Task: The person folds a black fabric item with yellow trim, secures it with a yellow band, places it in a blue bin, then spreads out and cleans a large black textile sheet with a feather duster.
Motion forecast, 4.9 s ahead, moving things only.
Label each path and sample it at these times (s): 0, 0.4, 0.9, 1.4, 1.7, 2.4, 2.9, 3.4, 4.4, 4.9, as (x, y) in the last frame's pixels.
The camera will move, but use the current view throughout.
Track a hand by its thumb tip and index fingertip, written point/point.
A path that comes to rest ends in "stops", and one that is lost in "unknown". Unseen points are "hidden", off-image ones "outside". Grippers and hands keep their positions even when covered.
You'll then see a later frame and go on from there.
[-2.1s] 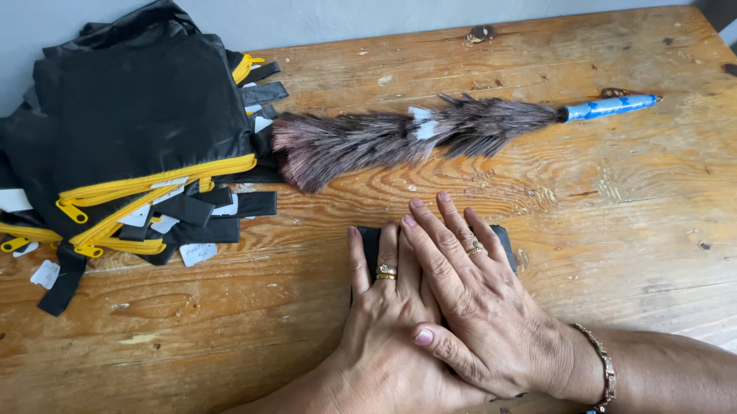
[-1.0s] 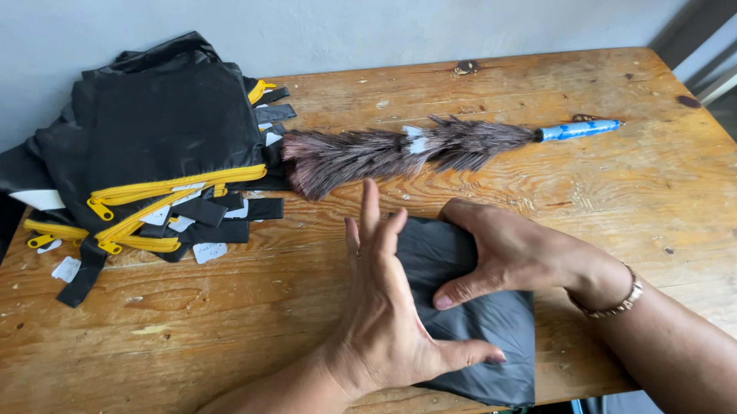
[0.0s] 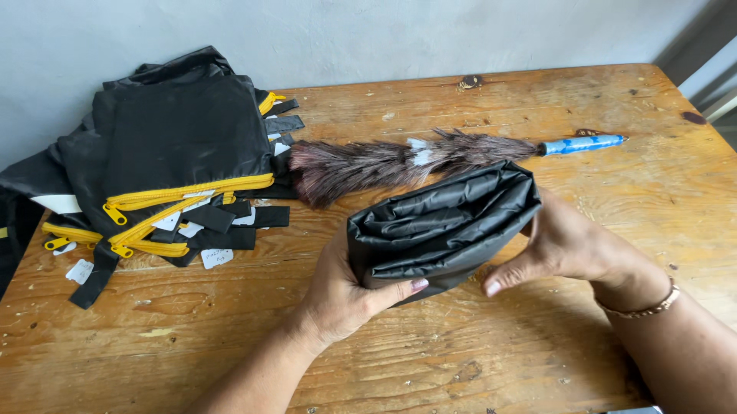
folded black fabric item: (441, 233) (440, 239) (417, 241) (446, 312) (455, 333) (503, 310) (483, 308) (482, 306) (486, 299) (510, 321)
black VISION pouch with yellow zipper: (187, 138) (187, 138) (187, 138) (187, 138) (187, 138) (187, 138) (187, 138) (183, 140) (240, 148) (302, 233)
left hand: (425, 283)/(410, 226) (427, 282)/(421, 230) (394, 238)/(385, 207) (426, 263)/(434, 247) (436, 284)/(401, 272) (471, 311)/(444, 279) (267, 184)/(270, 188) (258, 177)/(281, 144) (153, 137)/(132, 171) (325, 332)/(292, 277)
right hand: (489, 291)/(458, 214) (470, 266)/(451, 215) (454, 281)/(439, 198) (471, 270)/(458, 187) (436, 267)/(428, 216) (453, 263)/(474, 269) (449, 258)/(476, 262) (449, 260)/(477, 266) (461, 263)/(501, 168) (472, 309)/(469, 220)

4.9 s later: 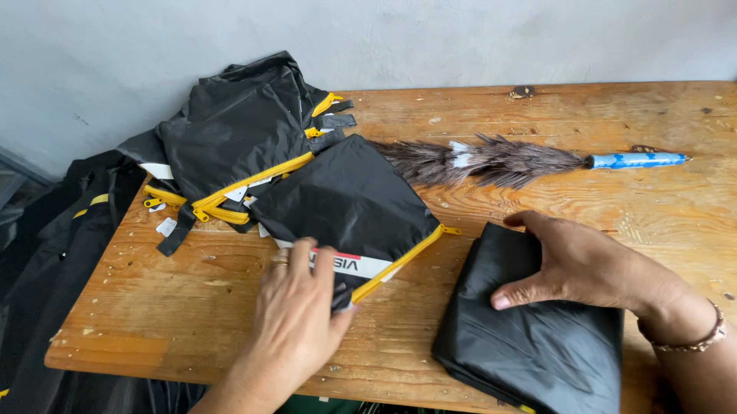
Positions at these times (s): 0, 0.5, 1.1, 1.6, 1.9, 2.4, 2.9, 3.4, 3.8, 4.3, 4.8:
folded black fabric item: (532, 322) (549, 324) (519, 321) (489, 332) (487, 340) (485, 340) (483, 323) (518, 290) (511, 288) (507, 283) (510, 282)
black VISION pouch with yellow zipper: (346, 216) (358, 213) (408, 216) (401, 208) (405, 209) (402, 210) (396, 210) (395, 208) (388, 211) (386, 215) (380, 223)
left hand: (355, 308)/(333, 255) (392, 279)/(392, 285) (441, 265)/(440, 262) (424, 242)/(424, 248) (444, 269)/(439, 267) (418, 295)/(430, 283) (410, 294)/(431, 279) (418, 300)/(435, 273) (408, 311)/(383, 301) (403, 323)/(394, 322) (416, 323)/(405, 333)
right hand: (495, 305)/(504, 224) (510, 300)/(523, 259) (522, 318)/(504, 243) (467, 327)/(462, 246) (460, 321)/(474, 242) (458, 310)/(478, 261) (456, 334)/(482, 283) (467, 369)/(465, 277) (472, 366)/(457, 284) (479, 345)/(449, 282) (473, 325)/(444, 285)

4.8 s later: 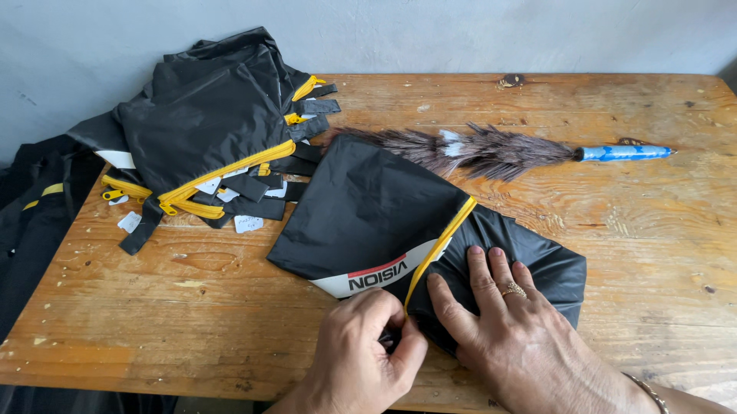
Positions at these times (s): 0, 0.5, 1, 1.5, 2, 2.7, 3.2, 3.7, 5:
folded black fabric item: (504, 276) (510, 273) (513, 277) (509, 285) (497, 262) (455, 247) (466, 235) (444, 237) (443, 227)
black VISION pouch with yellow zipper: (371, 216) (369, 228) (378, 206) (367, 218) (366, 194) (364, 98) (484, 76) (457, 76) (499, 81)
left hand: (407, 321)/(396, 332) (433, 340)/(417, 345) (419, 326)/(389, 280) (414, 310)/(415, 273) (433, 326)/(429, 282) (420, 261)/(412, 230) (410, 222)/(413, 190) (416, 234)/(402, 180) (410, 230)/(380, 154)
right hand: (465, 320)/(436, 280) (443, 328)/(443, 279) (501, 303)/(462, 242) (489, 314)/(459, 252) (466, 305)/(453, 246) (478, 308)/(498, 226) (547, 218)/(530, 172) (515, 240)/(503, 165) (490, 237)/(502, 176)

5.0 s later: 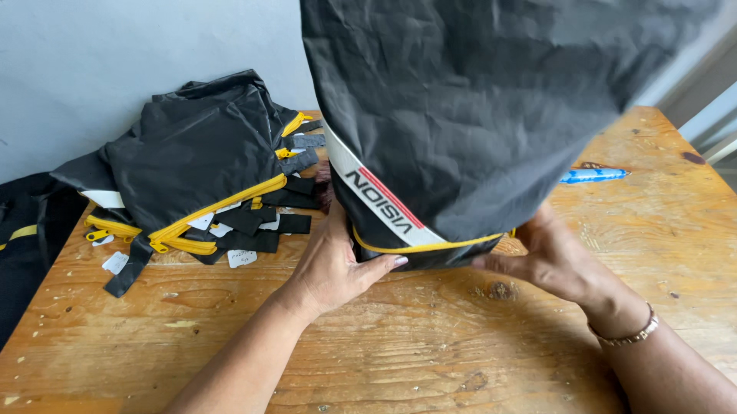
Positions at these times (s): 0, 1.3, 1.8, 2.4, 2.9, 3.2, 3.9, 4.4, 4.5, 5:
folded black fabric item: (432, 253) (417, 260) (422, 260) (421, 270) (421, 257) (420, 257) (430, 263) (430, 256) (431, 261) (435, 268)
black VISION pouch with yellow zipper: (472, 121) (403, 160) (397, 164) (412, 163) (401, 151) (409, 155) (428, 129) (430, 133) (431, 139) (428, 154)
left hand: (402, 258)/(370, 188) (396, 237)/(360, 222) (378, 216)/(365, 219) (369, 229)/(350, 225) (362, 219)/(350, 201) (388, 232)/(367, 203) (385, 232)/(365, 201) (389, 221)/(365, 211) (379, 225)/(359, 223) (419, 264)/(373, 203)
right hand: (475, 260)/(482, 203) (450, 260)/(453, 240) (458, 264)/(460, 193) (451, 277)/(475, 222) (471, 314)/(461, 189) (454, 300)/(459, 207) (479, 287)/(460, 193) (464, 265)/(470, 215) (460, 264)/(466, 215) (456, 272)/(476, 228)

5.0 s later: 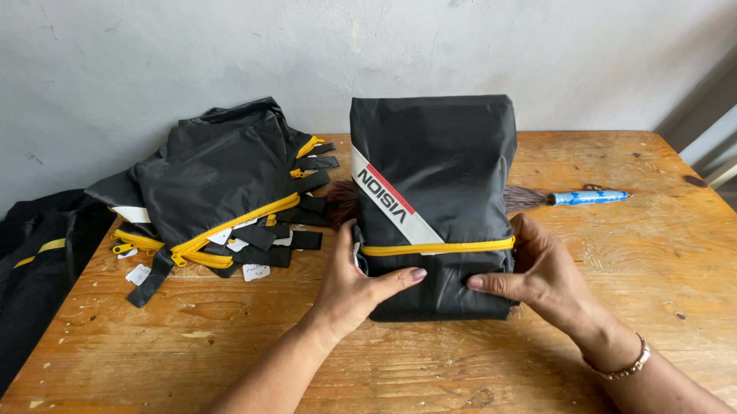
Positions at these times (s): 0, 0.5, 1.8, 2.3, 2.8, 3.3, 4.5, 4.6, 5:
folded black fabric item: (440, 283) (448, 297) (447, 271) (426, 280) (439, 289) (451, 308) (451, 261) stops
black VISION pouch with yellow zipper: (433, 175) (439, 157) (435, 182) (427, 197) (436, 197) (440, 199) (429, 195) (433, 199) (434, 207)
left hand: (425, 279)/(381, 220) (425, 287)/(394, 228) (394, 238)/(380, 229) (392, 249)/(374, 258) (412, 260)/(399, 257) (421, 293)/(410, 285) (419, 280)/(410, 259) (410, 282)/(415, 261) (442, 287)/(424, 249)
right hand: (460, 288)/(480, 245) (479, 276)/(473, 249) (476, 238)/(477, 245) (432, 319)/(449, 237) (446, 317)/(463, 248) (451, 312)/(468, 267) (478, 282)/(488, 224) (477, 280)/(489, 238) (467, 275)/(486, 251)

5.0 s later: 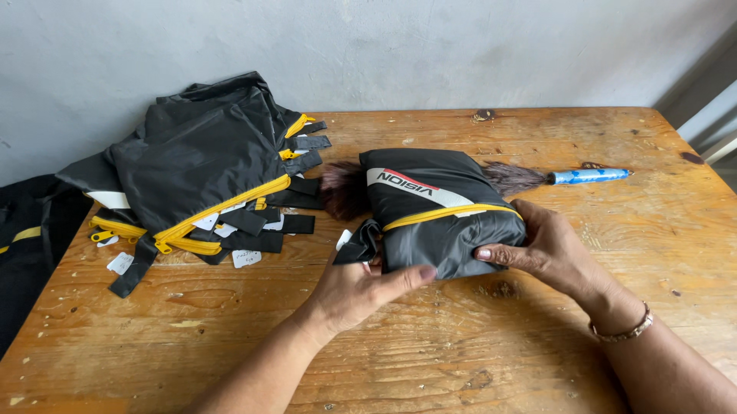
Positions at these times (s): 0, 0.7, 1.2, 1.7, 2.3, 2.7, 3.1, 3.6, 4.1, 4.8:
folded black fabric item: (449, 244) (458, 237) (407, 302) (400, 291) (400, 298) (413, 293) (440, 299) hidden hidden hidden
black VISION pouch with yellow zipper: (432, 186) (435, 195) (415, 228) (408, 224) (408, 228) (412, 227) (418, 227) (426, 235) (418, 232) (429, 232)
left hand: (443, 270)/(423, 230) (415, 260)/(358, 275) (459, 337)/(451, 270) (463, 314)/(457, 247) (444, 302)/(424, 259) (415, 299)/(412, 229) (401, 303)/(397, 278) (429, 352)/(434, 340) (412, 318)/(391, 300) (427, 362)/(433, 354)
right hand: (466, 257)/(485, 231) (525, 243)/(504, 229) (479, 309)/(483, 291) (468, 295)/(496, 309) (471, 341)/(511, 335) (441, 306)/(440, 255) (472, 298)/(467, 247) (456, 292)/(430, 259) (445, 304)/(423, 247) (433, 287)/(403, 250)

